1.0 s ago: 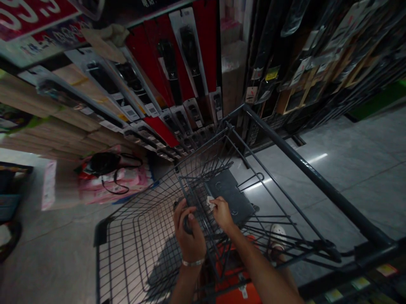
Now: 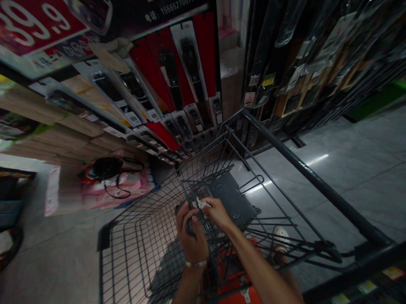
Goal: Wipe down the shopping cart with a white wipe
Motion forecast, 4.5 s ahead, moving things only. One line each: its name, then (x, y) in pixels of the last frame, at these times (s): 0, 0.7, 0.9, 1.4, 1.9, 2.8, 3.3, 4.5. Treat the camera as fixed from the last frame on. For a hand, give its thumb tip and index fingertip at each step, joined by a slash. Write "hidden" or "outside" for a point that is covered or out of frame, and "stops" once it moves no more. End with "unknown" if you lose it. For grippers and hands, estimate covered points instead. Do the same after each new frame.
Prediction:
white wipe: (202, 204) (209, 200) (217, 194) (204, 196) (199, 197) (199, 192) (204, 190) (206, 223)
dark wire shopping cart: (206, 220) (206, 216) (206, 215) (205, 216) (206, 216) (205, 214) (206, 215) (190, 236)
left hand: (194, 219)/(199, 212) (195, 219)/(200, 214) (194, 219)/(200, 213) (195, 219)/(200, 214) (194, 219)/(199, 214) (194, 220)/(200, 215) (195, 220)/(200, 214) (208, 238)/(200, 224)
right hand: (202, 209)/(196, 206) (215, 206)/(208, 202) (219, 198)/(215, 196) (206, 200)/(200, 196) (199, 204)/(191, 200) (205, 196)/(194, 194) (211, 196)/(202, 194) (212, 231)/(199, 223)

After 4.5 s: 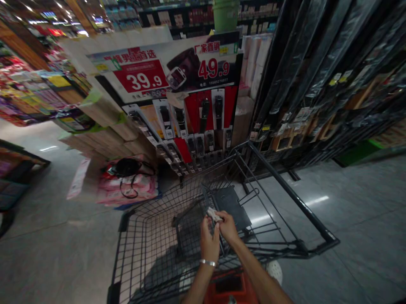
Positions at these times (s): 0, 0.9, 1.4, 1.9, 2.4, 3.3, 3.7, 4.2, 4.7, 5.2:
white wipe: (214, 215) (222, 258) (227, 252) (231, 245) (227, 245) (229, 274) (244, 267) (275, 253) (239, 266) (212, 278)
dark wire shopping cart: (202, 221) (202, 227) (204, 230) (204, 230) (201, 230) (204, 228) (204, 226) (202, 227) (206, 225) (208, 226)
left hand: (216, 224)/(209, 215) (220, 219)/(218, 223) (222, 219)/(220, 221) (222, 221)/(221, 224) (227, 238)/(225, 245) (223, 284)/(227, 284) (219, 281)/(223, 273) (219, 277)/(223, 277) (221, 279)/(224, 276) (187, 293)/(192, 287)
right hand: (217, 222)/(209, 215) (231, 267)/(220, 267) (226, 249)/(222, 253) (227, 242)/(228, 251) (227, 249)/(223, 249) (241, 286)/(227, 270) (258, 280)/(243, 264) (290, 265)/(273, 249) (248, 276)/(237, 264) (221, 287)/(211, 280)

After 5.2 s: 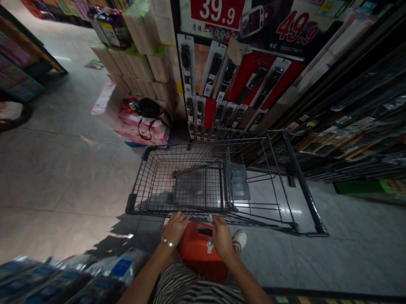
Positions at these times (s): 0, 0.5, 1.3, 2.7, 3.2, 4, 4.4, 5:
white wipe: (211, 219) (218, 222) (271, 225) (294, 229) (312, 230) (307, 229) (304, 227) (297, 221)
dark wire shopping cart: (216, 184) (214, 184) (211, 183) (211, 182) (212, 181) (215, 177) (216, 176) (217, 171)
left hand: (187, 220)/(190, 219) (188, 222)/(191, 219) (217, 227)/(225, 221) (214, 218)/(218, 217) (214, 216)/(216, 216) (231, 220)/(236, 216) (230, 218)/(236, 216) (230, 210)/(232, 210)
right hand: (217, 226)/(209, 220) (226, 231)/(218, 222) (279, 233)/(271, 224) (303, 239)/(293, 227) (319, 237)/(311, 227) (310, 236)/(303, 225) (307, 232)/(302, 223) (299, 226)/(294, 218)

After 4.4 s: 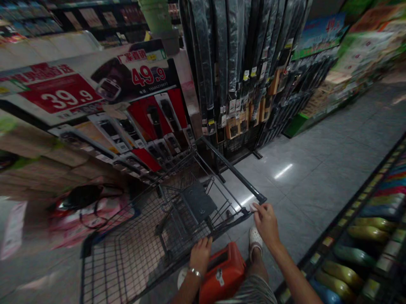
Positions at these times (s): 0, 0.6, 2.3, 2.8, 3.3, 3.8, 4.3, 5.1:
white wipe: (254, 208) (245, 208) (228, 170) (227, 200) (201, 169) (200, 170) (212, 211) (216, 215)
left hand: (205, 248)/(213, 239) (202, 240)/(208, 235) (195, 262)/(206, 247) unknown
right hand: (257, 210)/(252, 204) (247, 212)/(243, 207) (230, 175)/(224, 176) (231, 203)/(223, 198) (205, 172)/(201, 172) (205, 172)/(200, 172) (219, 210)/(213, 210) (218, 224)/(218, 224)

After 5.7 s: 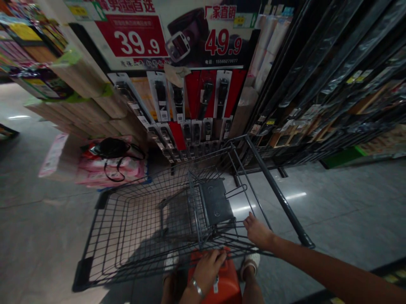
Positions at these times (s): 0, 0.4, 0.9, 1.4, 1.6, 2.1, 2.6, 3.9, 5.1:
white wipe: (241, 219) (248, 216) (239, 184) (231, 170) (235, 179) (251, 211) (240, 187) (237, 186) hidden
left hand: (214, 265)/(225, 254) (214, 264)/(226, 255) (214, 266)/(225, 256) (214, 267)/(224, 256) (215, 267)/(225, 255) (214, 265)/(226, 254) (216, 265)/(225, 256) (220, 262)/(227, 254) (220, 258)/(228, 250)
right hand: (249, 234)/(249, 232) (253, 221)/(249, 223) (244, 195)/(237, 192) (234, 172)/(233, 173) (239, 184)/(237, 186) (257, 220)/(252, 221) (238, 198)/(237, 197) (235, 196)/(236, 196) (235, 229)/(234, 232)

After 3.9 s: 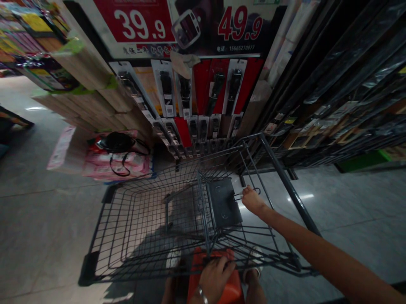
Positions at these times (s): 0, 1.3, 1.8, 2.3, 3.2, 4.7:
white wipe: (246, 190) hidden hidden hidden (254, 221) (239, 221)
dark wire shopping cart: (197, 210) (197, 211) (199, 217) (199, 218) (199, 219) (202, 217)
left hand: (225, 272)/(232, 264) (225, 268)/(234, 261) (211, 259)/(207, 249) (246, 249)/(242, 223) (232, 272)/(235, 264) (222, 254)/(227, 251)
right hand: (244, 201)/(244, 200) (242, 236)/(241, 239) (248, 241)/(246, 245) (263, 251)/(258, 252) (265, 224)/(252, 222) (243, 220)/(241, 223)

